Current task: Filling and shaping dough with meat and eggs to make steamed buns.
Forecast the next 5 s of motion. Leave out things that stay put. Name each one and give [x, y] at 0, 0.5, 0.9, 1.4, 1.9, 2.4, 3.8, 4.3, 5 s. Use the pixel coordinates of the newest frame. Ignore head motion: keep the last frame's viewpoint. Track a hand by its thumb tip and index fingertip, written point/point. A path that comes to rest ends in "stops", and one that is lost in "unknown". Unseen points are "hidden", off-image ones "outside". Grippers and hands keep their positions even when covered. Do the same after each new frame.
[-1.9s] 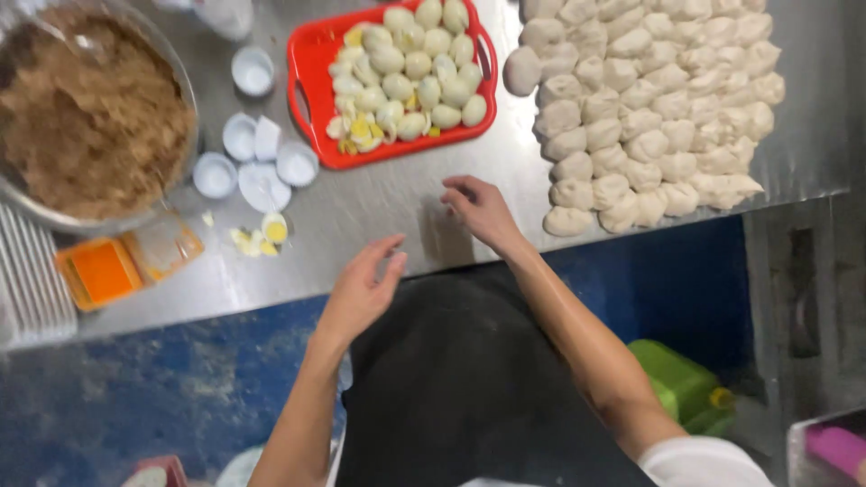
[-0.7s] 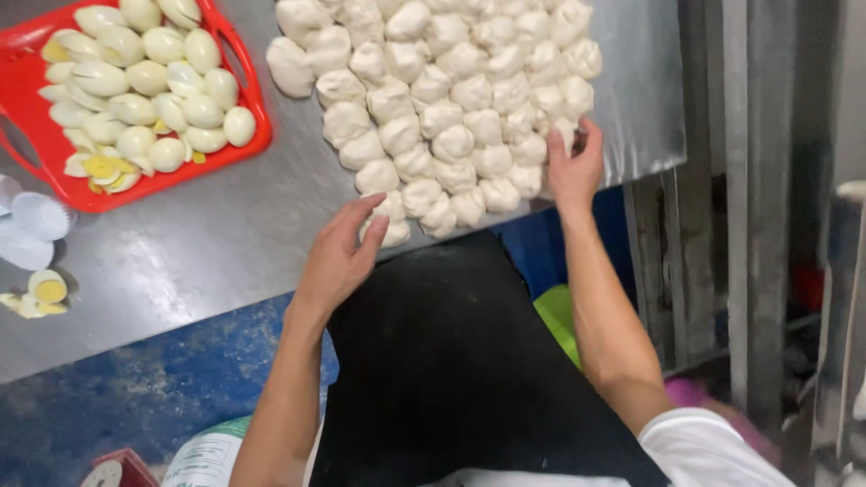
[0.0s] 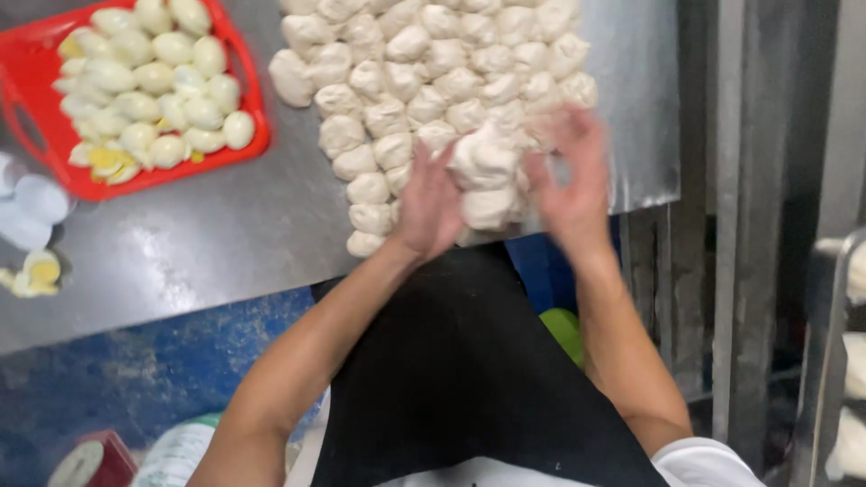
pair of dough pieces: [487, 176] [246, 213] [253, 216] [253, 216] [253, 216] [222, 213] [216, 198] [253, 188] [253, 188]
pair of dough pieces: hidden [579, 101] [393, 200] [185, 281] [127, 296] [135, 301] [140, 285] [174, 244] [213, 196]
pair of dough pieces: hidden hidden hidden [556, 93] [317, 233] [308, 220] hidden [259, 259] [279, 249]
left hand: [412, 147]/[470, 139] [252, 220]/[235, 214] [299, 201]/[370, 167] [92, 308]/[157, 259] [34, 312]/[105, 268] [51, 305]/[121, 270] [67, 275]/[135, 253] [110, 231]/[173, 212] [162, 186]/[162, 170]
right hand: [551, 150]/[568, 120] [583, 82]/[602, 77] [488, 156]/[495, 112] [557, 83]/[576, 72] [310, 229]/[319, 208] [222, 229]/[212, 196] [215, 260]/[191, 226] [223, 259]/[210, 219] [568, 30]/[589, 9]

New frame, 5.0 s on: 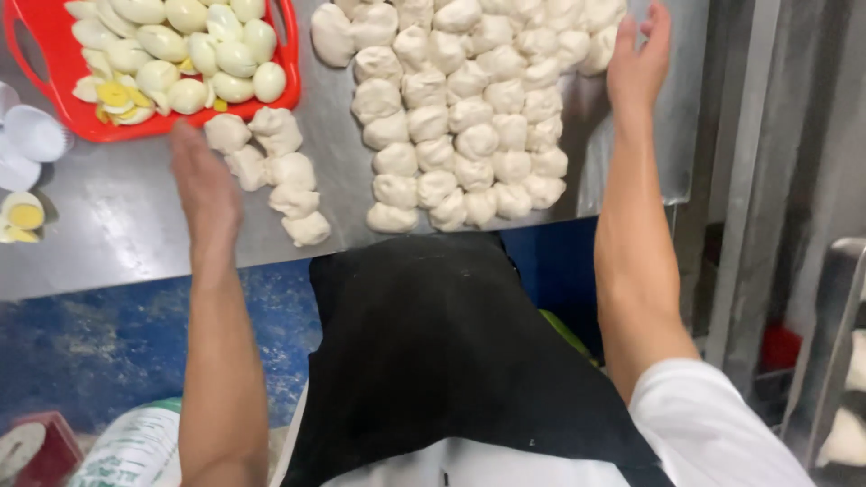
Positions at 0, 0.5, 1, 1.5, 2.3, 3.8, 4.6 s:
pair of dough pieces: [601, 43] [662, 38] [480, 104] [350, 191] [262, 223] stops
pair of dough pieces: hidden hidden outside outside [438, 188] [200, 174] [200, 174]
pair of dough pieces: hidden hidden hidden hidden hidden [615, 29] [217, 260]
left hand: [195, 134]/[190, 119] [485, 62]/[513, 56] [396, 61]/[480, 45] [282, 158]/[354, 146] [218, 220]/[213, 204] outside [163, 238]/[204, 234]
right hand: [618, 27]/[641, 9] [671, 11]/[697, 9] outside outside [403, 187]/[413, 167] [641, 6]/outside outside

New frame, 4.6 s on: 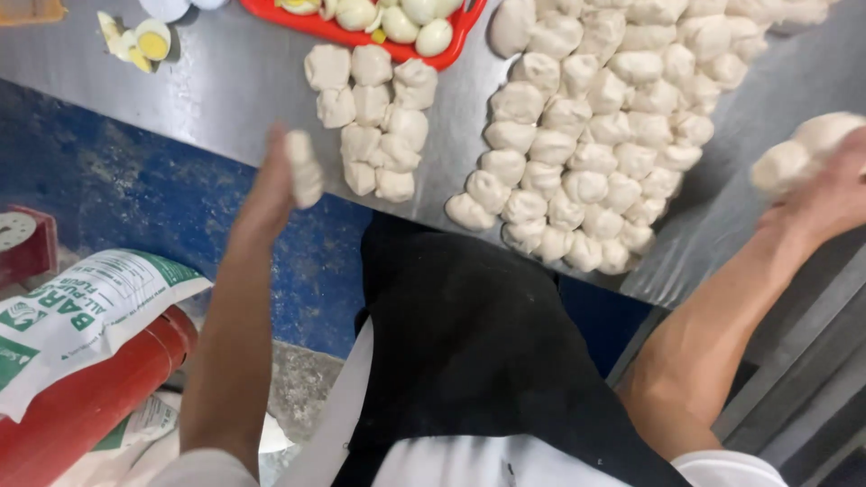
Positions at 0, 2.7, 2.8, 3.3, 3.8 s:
pair of dough pieces: [303, 169] hidden [324, 148] stops
pair of dough pieces: [805, 152] [290, 58] stops
pair of dough pieces: hidden [339, 148] [294, 159] [273, 118] [282, 112]
pair of dough pieces: hidden hidden [861, 21] [586, 200] [330, 200]
left hand: [274, 128]/[301, 139] [273, 115]/[333, 110] [227, 131]/[283, 121] [243, 87]/[274, 95] [286, 163]/[351, 168]

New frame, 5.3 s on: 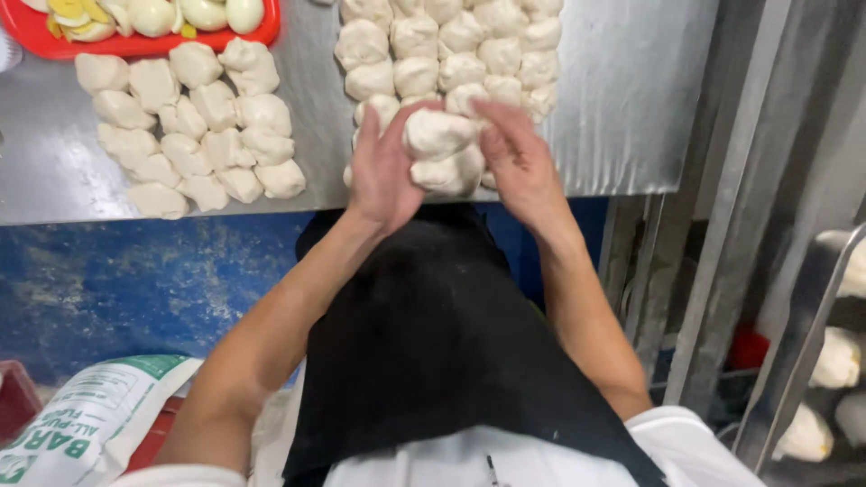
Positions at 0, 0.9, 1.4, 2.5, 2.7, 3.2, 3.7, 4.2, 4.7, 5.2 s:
pair of dough pieces: [444, 149] [82, 96] [71, 100] [71, 100] [71, 100] [71, 100] [71, 100] [71, 100] hidden hidden
pair of dough pieces: hidden [609, 142] [141, 207] [103, 174] [103, 174] [103, 174] [103, 174] hidden hidden hidden
pair of dough pieces: hidden hidden hidden [585, 36] [472, 78] [261, 198] [16, 148] [18, 125] [18, 125] hidden
dough piece for bun wrapper: hidden hidden hidden hidden hidden outside [353, 51] [62, 243] outside outside
left hand: [360, 113]/[425, 105] [23, 67]/[39, 50] [54, 194]/[104, 166] [338, 75]/[365, 63] [379, 43]/[443, 33] [165, 211]/[230, 162] outside outside/[75, 154] outside/[26, 145] outside
right hand: [515, 117]/[513, 100] [611, 114]/[625, 111] [287, 167]/[295, 94] outside [537, 40]/[516, 27] outside unknown

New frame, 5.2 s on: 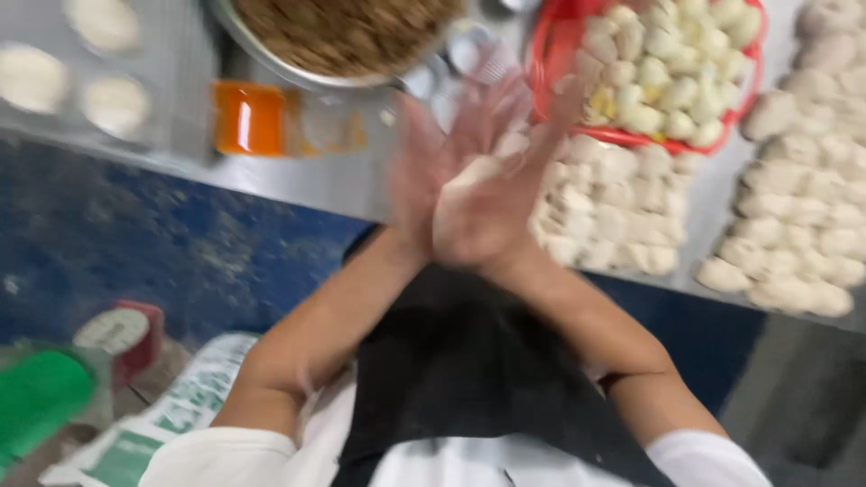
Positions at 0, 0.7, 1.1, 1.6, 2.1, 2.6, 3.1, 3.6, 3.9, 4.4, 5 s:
dough piece for bun wrapper: [474, 183] [247, 143] [257, 150] [214, 81] [210, 61] outside outside outside [265, 7] [261, 8] [268, 21]
metal spoon: hidden [314, 41] [356, 41] outside outside outside outside outside outside [314, 1] [352, 22]
left hand: [379, 85]/[470, 50] [203, 29]/[296, 33] [259, 149]/[283, 151] [208, 73]/[226, 70] [198, 49]/[217, 45] outside outside outside outside outside [259, 17]/[276, 1]
right hand: [498, 151]/[548, 53] [272, 150]/[281, 123] [359, 52]/[381, 35] outside [329, 13]/[330, 14] [306, 33]/outside [324, 22]/outside [327, 11]/outside [323, 33]/[313, 1] [322, 39]/[316, 9] [403, 45]/[425, 7]

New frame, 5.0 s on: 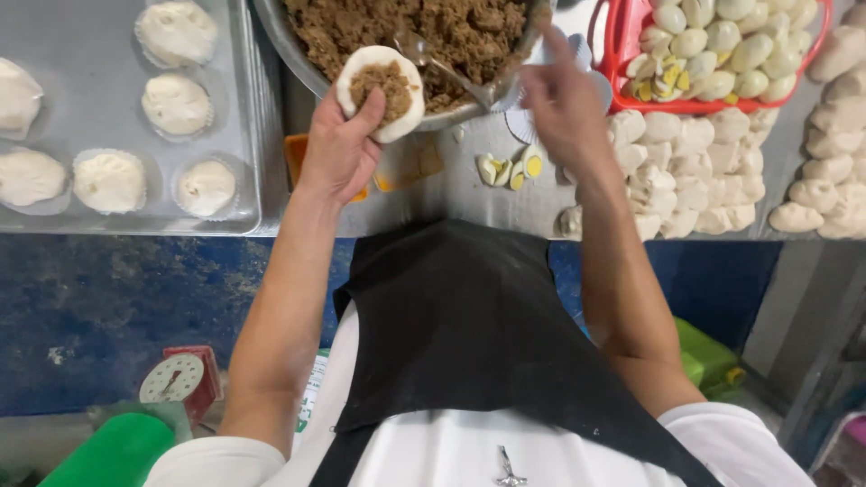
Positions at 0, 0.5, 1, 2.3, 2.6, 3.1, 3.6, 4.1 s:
dough piece for bun wrapper: [380, 92] [437, 156] [483, 167] [486, 169] [482, 157] [485, 140] [495, 162] [508, 179]
boiled egg slice: [532, 162] [526, 158] [516, 157] [489, 174] [483, 166] [491, 155] [494, 170] [516, 177]
left hand: [377, 92]/[382, 68] [440, 157]/[446, 130] [495, 168]/[497, 150] [497, 178]/[500, 145] [490, 169]/[496, 128] [491, 160]/[487, 111] [497, 173]/[500, 125] [512, 184]/[528, 151]
right hand: [514, 86]/[528, 40] [528, 156]/[540, 148] [516, 160]/[525, 151] [521, 177]/[522, 160] [521, 155]/[522, 146] [524, 160]/[532, 149] [533, 172]/[544, 147] [533, 188]/[549, 168]

